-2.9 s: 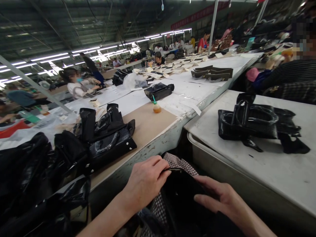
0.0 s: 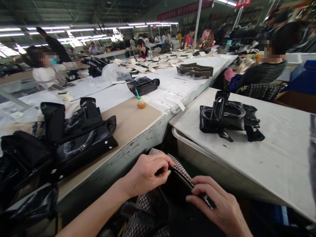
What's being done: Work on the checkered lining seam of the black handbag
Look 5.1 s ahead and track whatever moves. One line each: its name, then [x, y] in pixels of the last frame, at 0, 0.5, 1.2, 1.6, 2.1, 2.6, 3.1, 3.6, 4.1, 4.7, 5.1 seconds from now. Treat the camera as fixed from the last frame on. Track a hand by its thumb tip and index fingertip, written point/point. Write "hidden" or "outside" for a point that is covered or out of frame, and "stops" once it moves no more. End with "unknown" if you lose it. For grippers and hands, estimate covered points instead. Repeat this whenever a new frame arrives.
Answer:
black handbag: [174, 205] [175, 205] [175, 206] [177, 217] [181, 217] [183, 219] [173, 216] [164, 213] [164, 215] [161, 214] [159, 216]
left hand: [169, 171]/[164, 177] [168, 171]/[164, 177] [168, 171]/[161, 165] [172, 178]/[167, 170] [171, 176]/[167, 169] [172, 171]/[167, 165] [170, 179]/[166, 170] [147, 186]/[146, 180] [151, 184]/[154, 184] [149, 184]/[154, 189] [148, 184]/[153, 184]
right hand: [192, 198]/[195, 197] [192, 191]/[193, 196] [192, 189]/[203, 198] [176, 196]/[178, 188] [178, 181]/[192, 196] [196, 204]/[203, 210] [186, 200]/[182, 195] [168, 181]/[164, 171] [167, 178]/[160, 179] [165, 178]/[159, 182] [163, 180]/[155, 186]

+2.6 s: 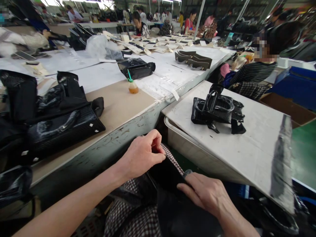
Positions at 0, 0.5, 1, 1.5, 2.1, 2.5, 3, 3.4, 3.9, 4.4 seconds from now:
black handbag: [169, 197] [160, 195] [151, 193] [151, 195] [147, 194] [146, 195] [148, 194] [149, 193] [152, 187] [151, 187]
left hand: [162, 155]/[157, 150] [160, 162]/[156, 154] [135, 168]/[134, 163] [140, 167]/[143, 166] [137, 166]/[143, 172] [137, 167]/[141, 167] [143, 164]/[148, 168] [142, 163]/[146, 170] [144, 157]/[146, 163] [144, 158]/[138, 157]
right hand: [182, 184]/[187, 190] [173, 181]/[170, 177] [157, 165]/[153, 155] [157, 162]/[149, 163] [154, 161]/[148, 165] [152, 163]/[143, 169] [158, 161]/[149, 169] [155, 162]/[153, 161] [156, 159]/[149, 157] [154, 156]/[148, 157]

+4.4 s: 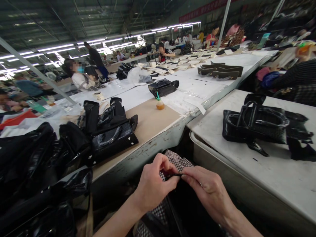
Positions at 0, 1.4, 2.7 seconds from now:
black handbag: [185, 211] [181, 168] [181, 181]
left hand: [176, 176]/[171, 174] [173, 148]/[173, 151] [172, 159]/[176, 158]
right hand: [185, 175]/[179, 176] [187, 159]/[182, 155] [182, 156]/[191, 166]

